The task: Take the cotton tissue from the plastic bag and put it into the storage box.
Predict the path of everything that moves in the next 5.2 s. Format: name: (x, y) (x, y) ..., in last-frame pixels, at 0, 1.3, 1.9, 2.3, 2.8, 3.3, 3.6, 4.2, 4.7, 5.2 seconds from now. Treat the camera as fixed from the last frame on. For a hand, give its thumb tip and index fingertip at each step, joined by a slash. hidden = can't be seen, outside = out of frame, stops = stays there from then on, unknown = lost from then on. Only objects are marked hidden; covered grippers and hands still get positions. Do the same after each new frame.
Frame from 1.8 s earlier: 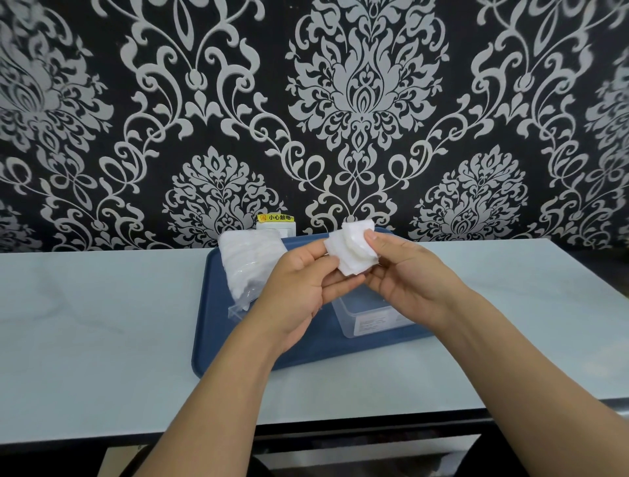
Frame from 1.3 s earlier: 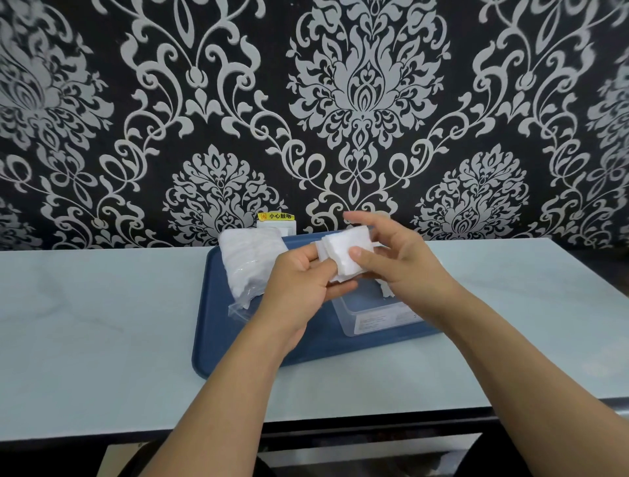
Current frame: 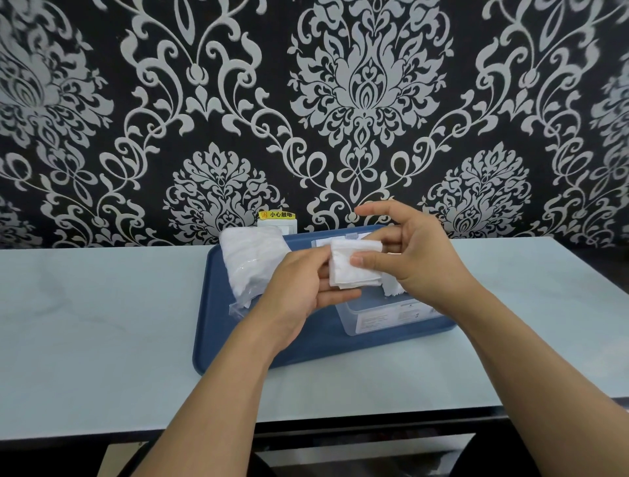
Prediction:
small stack of white cotton tissues: (355, 263) (335, 243) (352, 245) (372, 236) (381, 277) (374, 273) stops
left hand: (331, 242)/(356, 251) (319, 237)/(334, 252) (331, 225)/(353, 232) (360, 236)/(356, 235) (367, 285)/(361, 277) (364, 283)/(353, 301) (364, 287)/(352, 307) (256, 303)/(238, 272) (223, 281)/(236, 263) (224, 281)/(232, 260)
right hand: (353, 261)/(355, 211) (404, 200)/(397, 209) (371, 231)/(368, 240) (376, 232)/(378, 244) (390, 257)/(397, 240) (374, 250)/(363, 257) (378, 265)/(380, 277) (289, 314)/(282, 327) (263, 286)/(251, 269) (257, 296)/(250, 286)

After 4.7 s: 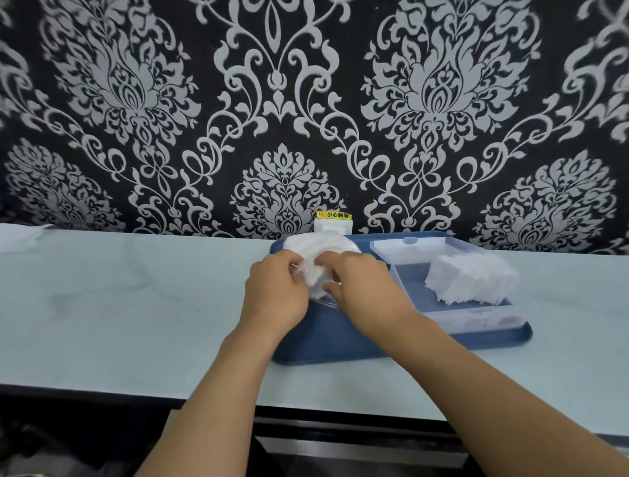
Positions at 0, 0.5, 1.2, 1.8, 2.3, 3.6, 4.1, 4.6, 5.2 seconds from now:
clear plastic bag of cotton tissues: (316, 261) (312, 257) (330, 268) stops
small stack of white cotton tissues: hidden (323, 275) (427, 236) (447, 264) (442, 263) (424, 257) (426, 267) (425, 271) (452, 237)
left hand: (292, 274)/(303, 258) (291, 274)/(298, 254) (444, 259)/(414, 238) (450, 280)/(425, 231) (451, 264)/(461, 254) (416, 233)/(443, 247) (438, 242)/(449, 245) (441, 280)/(446, 260) (433, 246)/(416, 233)
right hand: (328, 282)/(316, 265) (323, 291)/(317, 281) (431, 239)/(425, 226) (456, 284)/(465, 258) (440, 262)/(437, 245) (414, 287)/(415, 225) (402, 303)/(406, 219) (435, 265)/(418, 239) (456, 237)/(454, 239)

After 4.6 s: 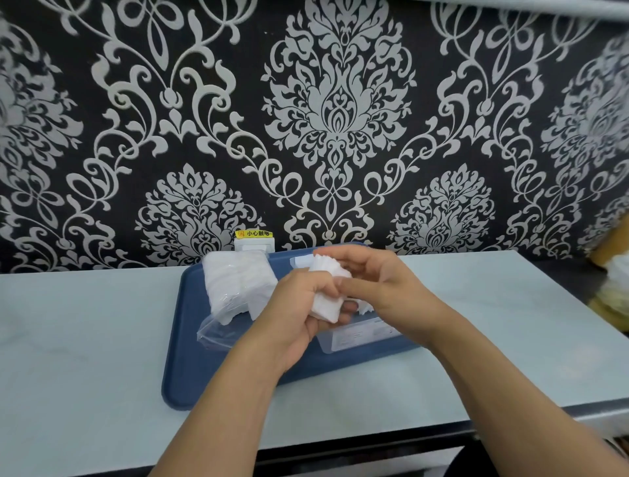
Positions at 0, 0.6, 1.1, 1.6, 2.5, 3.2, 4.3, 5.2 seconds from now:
clear plastic bag of cotton tissues: (237, 293) (237, 293) (237, 293) (237, 293) (239, 284) (233, 275) (235, 285) (230, 285)
small stack of white cotton tissues: (328, 287) (353, 251) (344, 297) (345, 292) (345, 292) (345, 292) hidden hidden
small stack of white cotton tissues: hidden hidden hidden hidden hidden hidden (291, 275) (323, 287)
left hand: (340, 296)/(348, 274) (334, 262)/(320, 250) (334, 308)/(327, 282) (334, 311)/(333, 294) (261, 311)/(234, 278) (214, 290)/(229, 281) (241, 291)/(233, 238) (314, 246)/(348, 269)
right hand: (335, 282)/(318, 256) (356, 251)/(355, 253) (349, 281)/(359, 267) (326, 243)/(336, 258) (259, 325)/(263, 293) (268, 290)/(239, 243) (291, 276)/(294, 258) (309, 319)/(309, 258)

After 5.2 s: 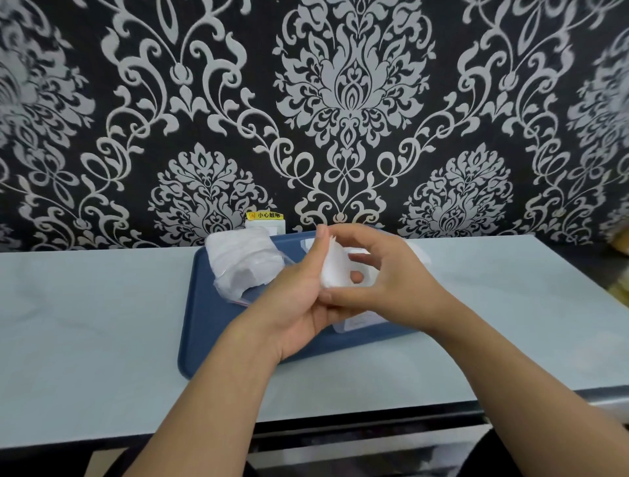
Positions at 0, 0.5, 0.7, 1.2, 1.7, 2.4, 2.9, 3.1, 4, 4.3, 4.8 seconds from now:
small stack of white cotton tissues: (336, 266) (335, 262) (335, 263) (333, 257) (328, 260) (324, 258) (330, 264) (339, 266) (356, 235) (345, 279) (345, 279)
left hand: (327, 224)/(361, 248) (327, 243)/(357, 252) (330, 245)/(357, 252) (326, 248)/(349, 243) (321, 232)/(354, 241) (312, 220)/(353, 234) (365, 268)/(367, 259) (347, 308)/(373, 273) (340, 265)/(319, 243) (343, 291)/(334, 269) (339, 287)/(344, 298)
right hand: (321, 296)/(322, 236) (349, 262)/(341, 219) (347, 268)/(342, 220) (336, 257)/(320, 231) (345, 264)/(325, 211) (319, 289)/(317, 218) (327, 311)/(315, 226) (348, 276)/(312, 242) (355, 233)/(355, 240) (346, 273)/(363, 264) (329, 255)/(367, 257)

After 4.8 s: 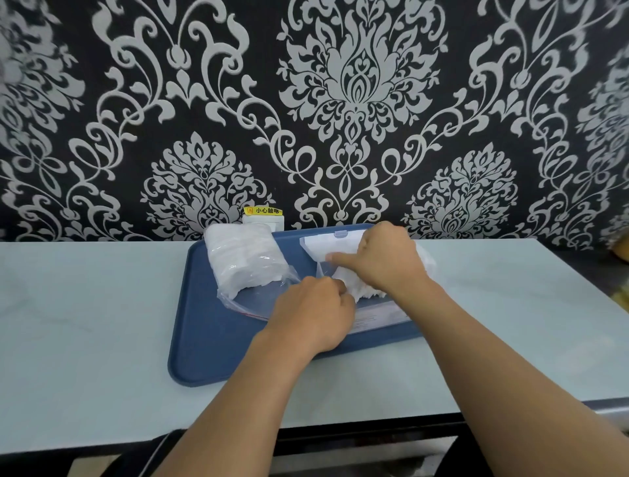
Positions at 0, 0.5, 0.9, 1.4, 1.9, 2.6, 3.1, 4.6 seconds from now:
clear plastic bag of cotton tissues: (247, 266) (247, 266) (247, 266) (234, 262) (219, 261) (223, 281) (234, 279) (234, 279)
small stack of white cotton tissues: hidden hidden hidden hidden (233, 276) (237, 263) (314, 233) (345, 263)
left hand: (340, 287)/(345, 299) (344, 285)/(344, 294) (321, 270)/(323, 250) (225, 284)/(225, 262) (203, 272)/(223, 273) (208, 281)/(221, 270) (291, 205)/(327, 225) (344, 289)/(365, 266)
right hand: (330, 253)/(370, 257) (339, 268)/(354, 302) (338, 249)/(338, 272) (250, 295)/(246, 258) (234, 290)/(234, 280) (244, 279)/(244, 257) (320, 231)/(314, 219) (361, 268)/(336, 224)

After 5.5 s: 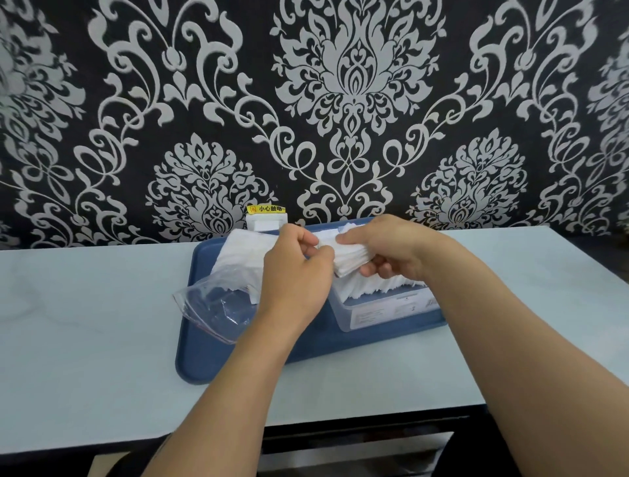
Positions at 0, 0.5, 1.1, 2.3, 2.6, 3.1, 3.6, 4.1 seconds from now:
clear plastic bag of cotton tissues: (231, 283) (231, 283) (231, 283) (231, 283) (231, 283) (243, 280) (262, 269) (260, 279)
small stack of white cotton tissues: (344, 252) (354, 281) hidden (354, 258) (354, 258) (354, 258) hidden hidden
left hand: (324, 250)/(320, 241) (343, 281)/(343, 284) (343, 284)/(344, 285) (341, 280)/(341, 250) (360, 278)/(350, 241) (234, 293)/(227, 232) (278, 258)/(271, 272) (264, 284)/(263, 254)
right hand: (339, 240)/(344, 252) (349, 262)/(357, 258) (339, 261)/(349, 270) (369, 266)/(346, 276) (395, 264)/(373, 276) (266, 324)/(241, 340) (290, 283)/(295, 268) (286, 295)/(287, 274)

